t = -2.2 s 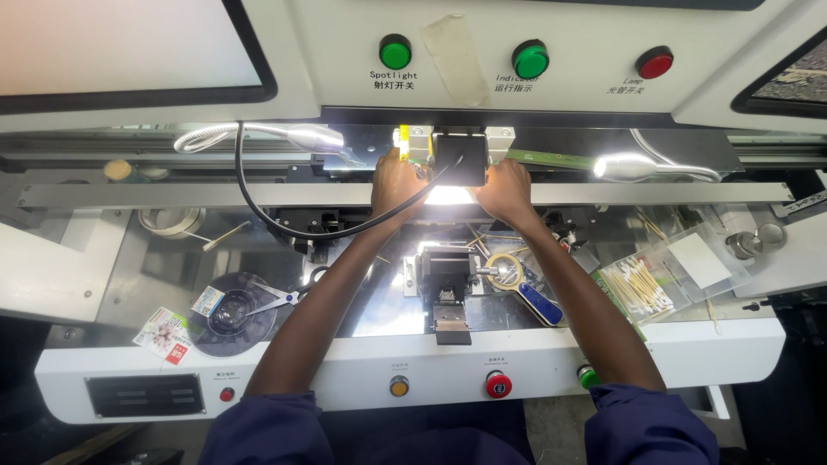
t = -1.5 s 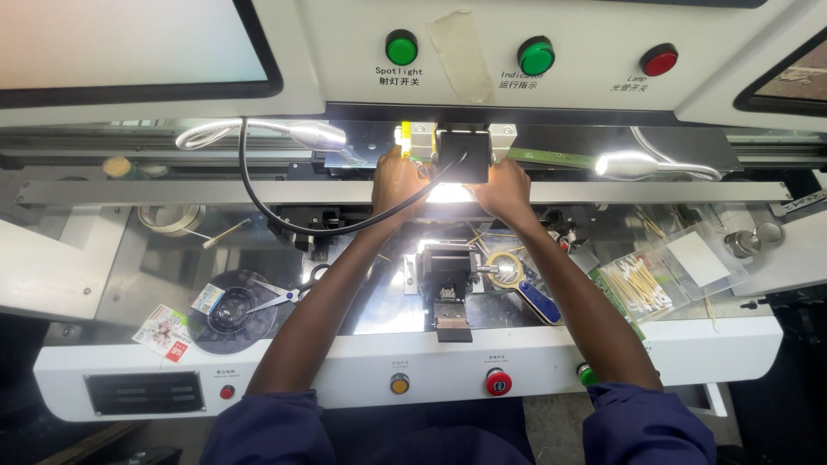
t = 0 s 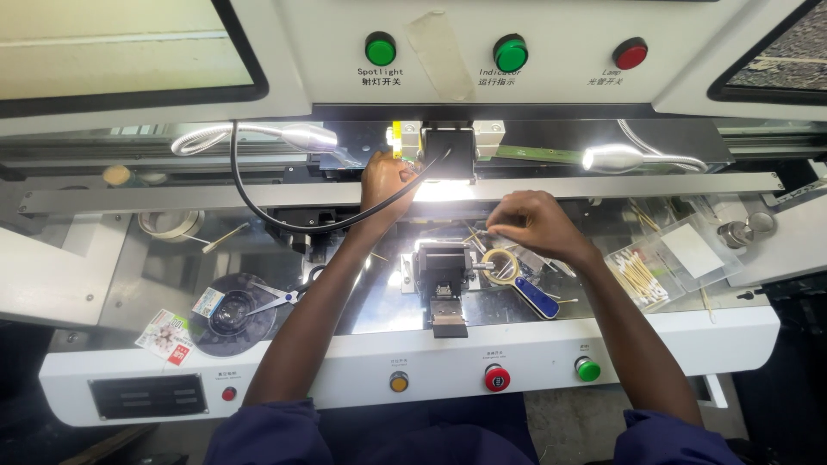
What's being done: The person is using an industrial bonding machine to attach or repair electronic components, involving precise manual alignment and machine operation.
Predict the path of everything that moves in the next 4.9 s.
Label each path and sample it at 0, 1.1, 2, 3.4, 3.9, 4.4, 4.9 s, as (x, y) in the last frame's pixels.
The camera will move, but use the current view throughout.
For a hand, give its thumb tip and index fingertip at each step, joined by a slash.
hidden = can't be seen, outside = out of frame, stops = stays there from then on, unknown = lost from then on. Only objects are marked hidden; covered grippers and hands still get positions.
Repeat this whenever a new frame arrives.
left hand: (414, 171)/(405, 180) (412, 172)/(407, 173) (414, 173)/(403, 174) (415, 182)/(400, 177) (410, 179)/(404, 181) (409, 177)/(405, 184) (409, 189)/(402, 180)
right hand: (490, 232)/(487, 229) (461, 185)/(469, 182) (454, 176)/(459, 154) (461, 181)/(464, 168) stops

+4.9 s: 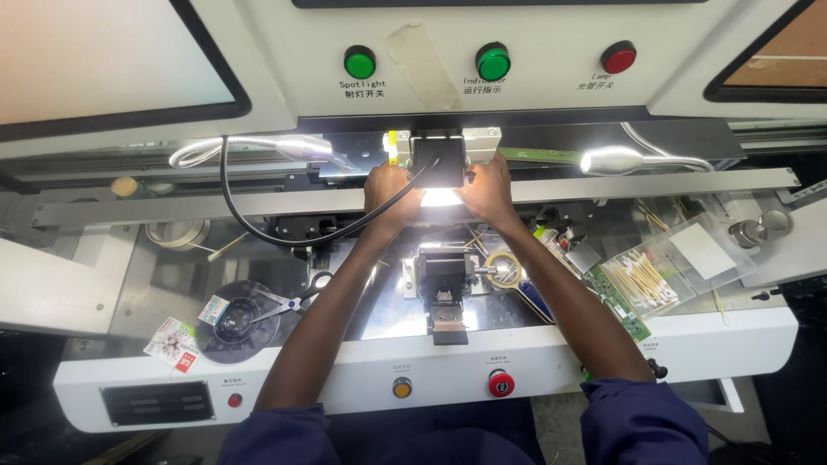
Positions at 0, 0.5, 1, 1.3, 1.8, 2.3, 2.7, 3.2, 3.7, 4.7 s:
long green circuit board strip: (540, 155) (540, 155) (540, 155) (559, 156) (564, 157) (568, 165) (570, 178) stops
left hand: (409, 192)/(401, 184) (403, 194)/(402, 188) (402, 193)/(405, 196) (401, 173)/(397, 179) (395, 167)/(392, 173) (393, 168)/(393, 175) (400, 178)/(400, 189) stops
right hand: (463, 181)/(463, 169) (462, 178)/(463, 171) (464, 181)/(466, 177) (493, 157)/(494, 149) (496, 157)/(499, 149) (497, 175)/(496, 174) (496, 185)/(497, 185) stops

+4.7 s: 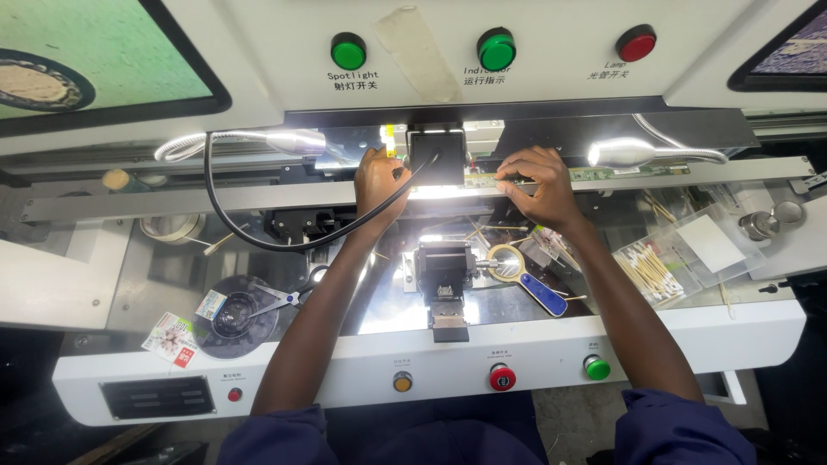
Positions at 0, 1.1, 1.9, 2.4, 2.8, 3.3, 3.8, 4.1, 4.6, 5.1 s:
long green circuit board strip: (578, 173) (577, 174) (576, 174) (574, 170) (572, 167) (571, 167) (560, 169) (549, 169) stops
right hand: (495, 183)/(499, 180) (497, 183)/(498, 180) (497, 181)/(499, 180) (495, 179)/(497, 177) (492, 176)/(494, 174) (493, 176)/(494, 173) (490, 179)/(490, 183) (464, 190)/(485, 199) (461, 189)/(487, 200) (467, 190)/(491, 196)

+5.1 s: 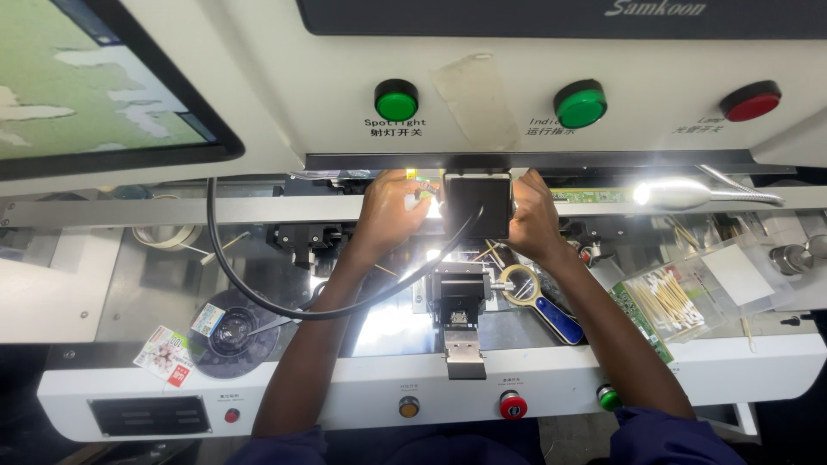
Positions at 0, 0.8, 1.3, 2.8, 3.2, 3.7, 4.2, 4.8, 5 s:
long green circuit board strip: (578, 195) (578, 197) (581, 198) (585, 220) (594, 221) (590, 216) (590, 219) (604, 222) (605, 221)
black inspection camera with cable: (477, 207) (477, 207) (477, 207) (492, 196) (511, 193) (510, 193) (510, 192) (541, 184) (543, 183)
left hand: (428, 198)/(419, 202) (429, 198)/(419, 202) (426, 196)/(431, 204) (430, 209)/(446, 205) (427, 204)/(445, 201) stops
right hand: (487, 209)/(512, 216) (485, 207)/(507, 219) (488, 206)/(505, 219) (450, 225)/(460, 214) (464, 227)/(470, 213) (462, 226)/(466, 208) (464, 227)/(472, 215) (488, 223)/(496, 208) (491, 222)/(498, 204)

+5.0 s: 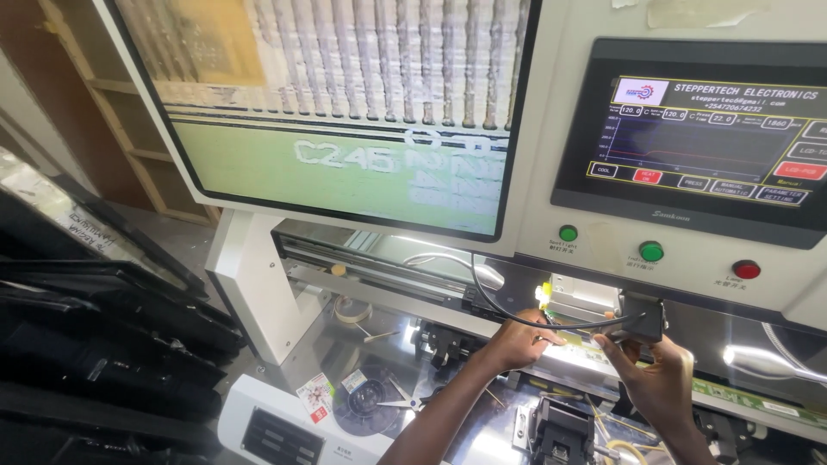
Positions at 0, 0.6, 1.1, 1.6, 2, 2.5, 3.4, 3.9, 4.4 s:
long green circuit board strip: (708, 389) (706, 390) (702, 386) (692, 380) stops
right hand: (602, 345)/(608, 334) (597, 344)/(603, 335) (595, 342)/(602, 324) (596, 367)/(597, 365) (591, 365)/(589, 367) (588, 361)/(581, 358) (582, 360)/(574, 350) (589, 364)/(583, 357) (600, 360)/(606, 373)

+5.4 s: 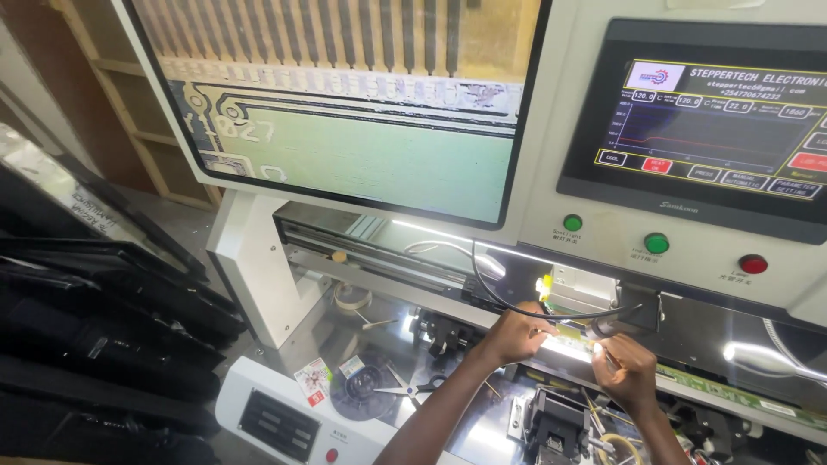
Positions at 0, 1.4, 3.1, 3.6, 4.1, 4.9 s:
long green circuit board strip: (678, 378) (671, 340) stops
left hand: (546, 330)/(558, 332) outside unknown
right hand: (602, 348)/(597, 356) outside outside (670, 222)/(668, 231) (636, 430)/(635, 439) outside

